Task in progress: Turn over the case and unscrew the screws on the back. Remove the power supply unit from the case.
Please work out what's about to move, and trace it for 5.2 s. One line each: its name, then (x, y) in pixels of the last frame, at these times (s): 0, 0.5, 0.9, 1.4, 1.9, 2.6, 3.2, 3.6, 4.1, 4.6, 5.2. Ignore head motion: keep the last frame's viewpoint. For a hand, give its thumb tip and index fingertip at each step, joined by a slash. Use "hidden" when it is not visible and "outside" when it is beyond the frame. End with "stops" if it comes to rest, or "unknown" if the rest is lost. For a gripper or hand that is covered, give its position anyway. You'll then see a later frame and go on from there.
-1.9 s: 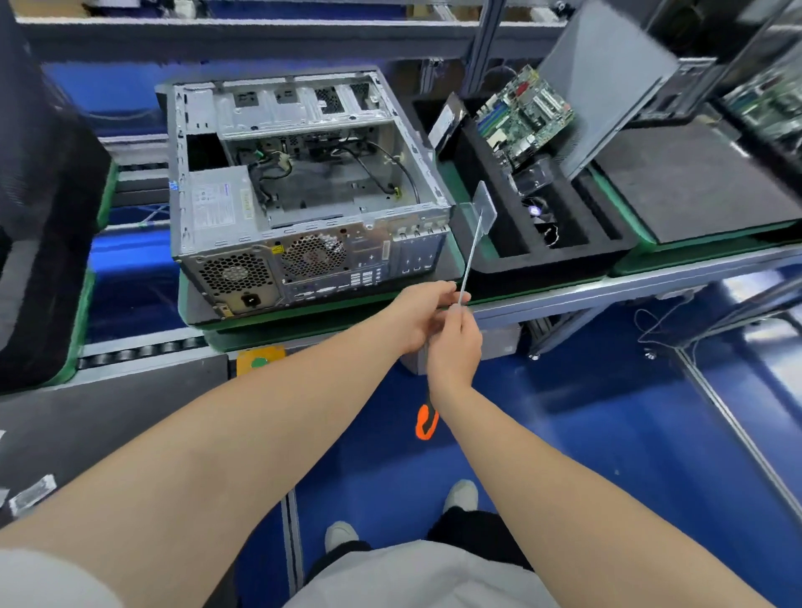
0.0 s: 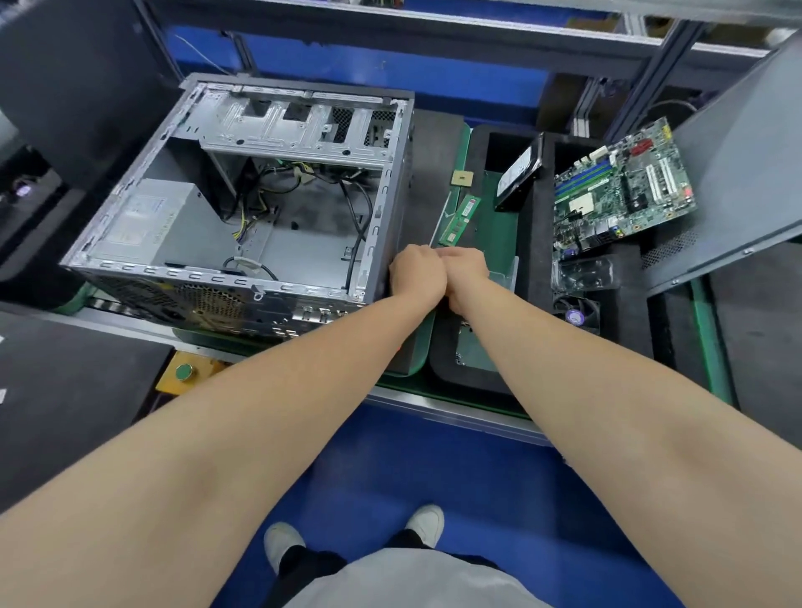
orange-handled long screwdriver: (435, 236) (436, 240) (397, 338) (397, 338) hidden hidden hidden hidden hidden hidden hidden
gray power supply unit with cables: (157, 226) (157, 226) (157, 226) (157, 226) (165, 235) (173, 231) (164, 225) (174, 223) (175, 222) (183, 224) (194, 224)
left hand: (417, 252)/(425, 262) (426, 249)/(427, 258) (457, 206)/(464, 206) (204, 180)/(224, 171) (139, 189)/(133, 185) (156, 178)/(126, 167) (132, 187)/(130, 173) (153, 180)/(129, 169) (153, 172)/(129, 168) (151, 175)/(129, 162) (156, 174)/(135, 168)
right hand: (426, 265)/(424, 257) (432, 267)/(433, 266) (455, 222)/(451, 227) (218, 176)/(225, 176) (163, 194)/(165, 229) (174, 192)/(191, 204) (155, 182)/(166, 222) (160, 186)/(184, 210) (166, 188)/(184, 204) (172, 182)/(192, 225) (179, 184)/(218, 219)

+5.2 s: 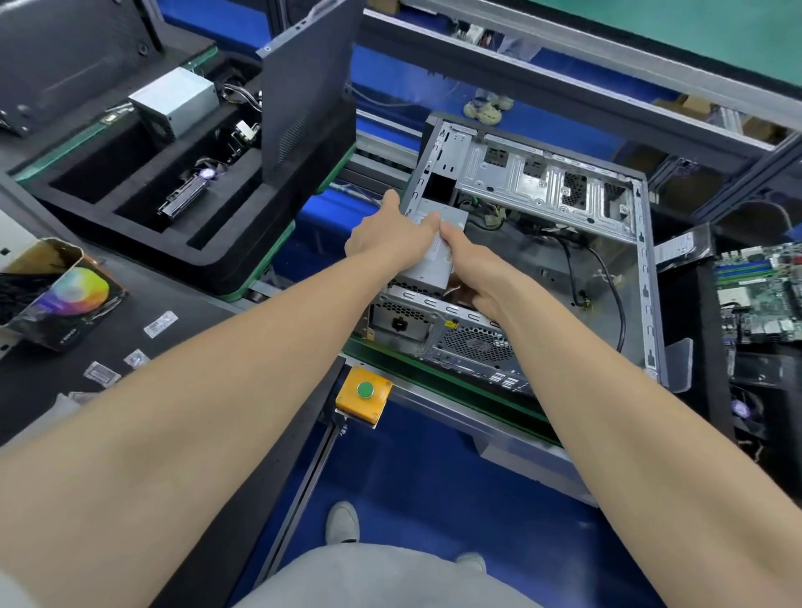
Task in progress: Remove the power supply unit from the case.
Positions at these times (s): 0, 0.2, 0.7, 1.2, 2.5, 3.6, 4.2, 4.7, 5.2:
gray power supply unit with cables: (431, 257) (431, 255) (432, 253) (432, 248) (434, 242) (443, 248) (448, 251) (467, 247) (490, 261)
left hand: (432, 211)/(392, 195) (434, 207)/(392, 194) (436, 208)/(396, 202) (433, 207)/(393, 196) (433, 211)/(393, 211) (451, 211)/(390, 204) (465, 216)/(390, 206) (452, 201)/(445, 185) (454, 193)/(480, 209)
right hand: (438, 220)/(433, 251) (438, 220)/(435, 249) (444, 217)/(443, 243) (446, 212)/(451, 234) (434, 298)/(450, 221) (448, 306)/(481, 207) (444, 238)/(474, 208) (460, 239)/(478, 217) (463, 236)/(491, 250)

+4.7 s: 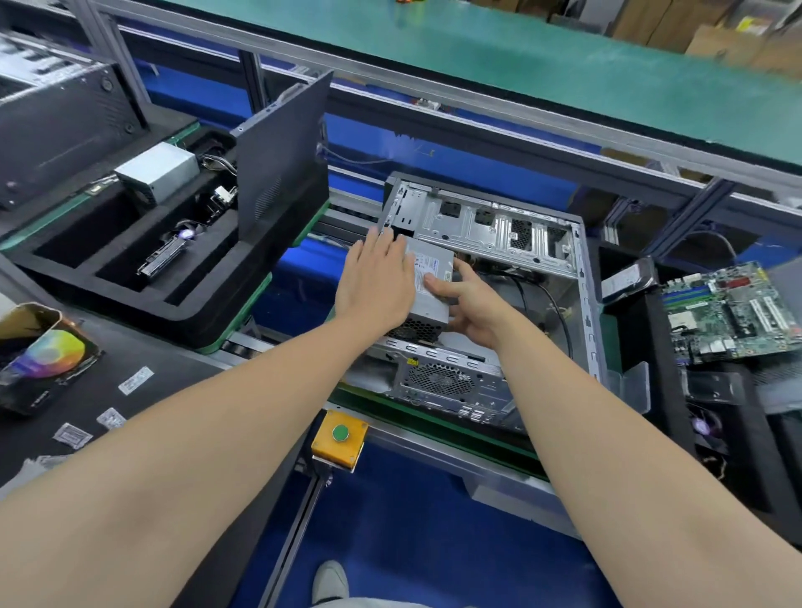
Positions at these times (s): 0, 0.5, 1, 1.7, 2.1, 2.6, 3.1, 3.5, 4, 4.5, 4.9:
gray power supply unit with cables: (424, 291) (443, 302) (488, 270) (554, 330) (550, 333) (557, 324) (577, 296) (694, 306) (748, 315) (672, 298) (650, 310)
left hand: (407, 251)/(401, 236) (408, 243)/(433, 256) (422, 243)/(440, 266) (462, 304)/(470, 293) (445, 298)/(450, 272) (451, 246)/(452, 235) (624, 210)/(654, 181) (784, 262)/(793, 250) (788, 308)/outside (712, 266)/(700, 255) (689, 261)/(679, 268)
right hand: (418, 284)/(436, 263) (418, 281)/(450, 292) (507, 243)/(503, 250) (609, 293)/(576, 300) (606, 301)/(570, 302) (614, 293)/(580, 297) (639, 280)/(610, 280) (778, 289)/(741, 292) outside (691, 277)/(738, 278) (655, 288)/(708, 280)

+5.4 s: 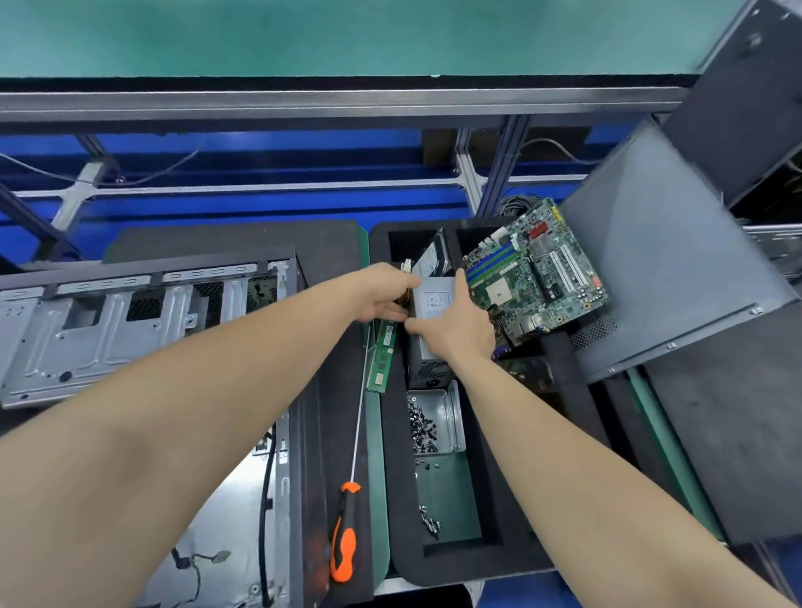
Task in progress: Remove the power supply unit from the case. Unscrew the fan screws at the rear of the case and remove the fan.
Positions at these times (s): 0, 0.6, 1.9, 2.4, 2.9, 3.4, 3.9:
gray power supply unit with cables: (432, 326) (431, 325) (433, 319) (444, 314) stops
left hand: (421, 284)/(412, 283) (403, 255)/(398, 259) (408, 292)/(410, 292) (359, 307)/(394, 305) (191, 398)/(231, 389) (110, 557)/(135, 532) (34, 595)/outside
right hand: (407, 322)/(466, 269) (406, 322)/(458, 273) (430, 308)/(438, 299) (383, 308)/(375, 306) (215, 397)/(208, 389) (123, 513)/(111, 519) (92, 544)/(106, 593)

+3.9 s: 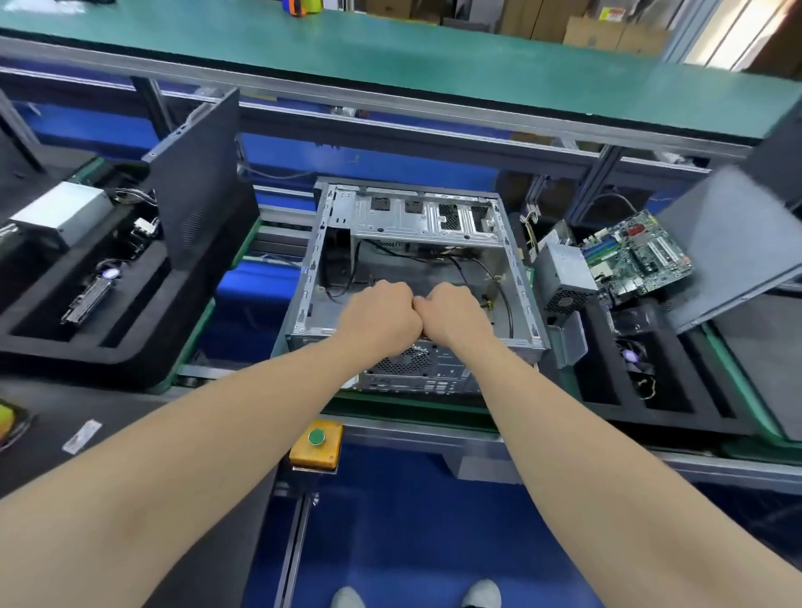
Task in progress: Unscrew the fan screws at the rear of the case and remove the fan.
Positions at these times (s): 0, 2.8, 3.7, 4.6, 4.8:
orange-handled long screwdriver: hidden (469, 355) (420, 492) (446, 524) (448, 521)
left hand: (404, 311)/(399, 323) (478, 265)/(476, 270) (412, 313)/(427, 309) (436, 352)/(449, 350) (430, 355)/(449, 352)
right hand: (421, 302)/(434, 323) (474, 300)/(448, 313) (413, 407)/(392, 487) (439, 459)/(426, 523) (440, 457)/(431, 522)

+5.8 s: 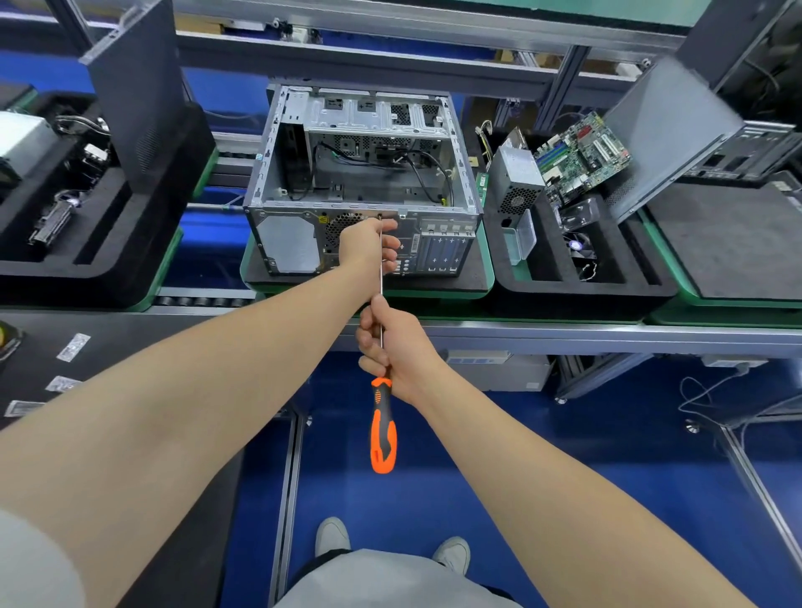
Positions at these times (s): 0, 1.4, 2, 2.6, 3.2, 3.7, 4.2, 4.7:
orange-handled long screwdriver: (382, 360) (386, 360) (388, 364) (401, 358) (378, 363) (396, 361) (384, 362) (394, 362)
left hand: (384, 235)/(396, 230) (390, 232)/(377, 205) stops
right hand: (377, 298)/(363, 327) (377, 330)/(368, 337) (382, 310)/(349, 321) (397, 320)/(391, 348) (372, 322)/(351, 323) (386, 331)/(378, 341) (370, 335)/(348, 333) (388, 340)/(377, 352)

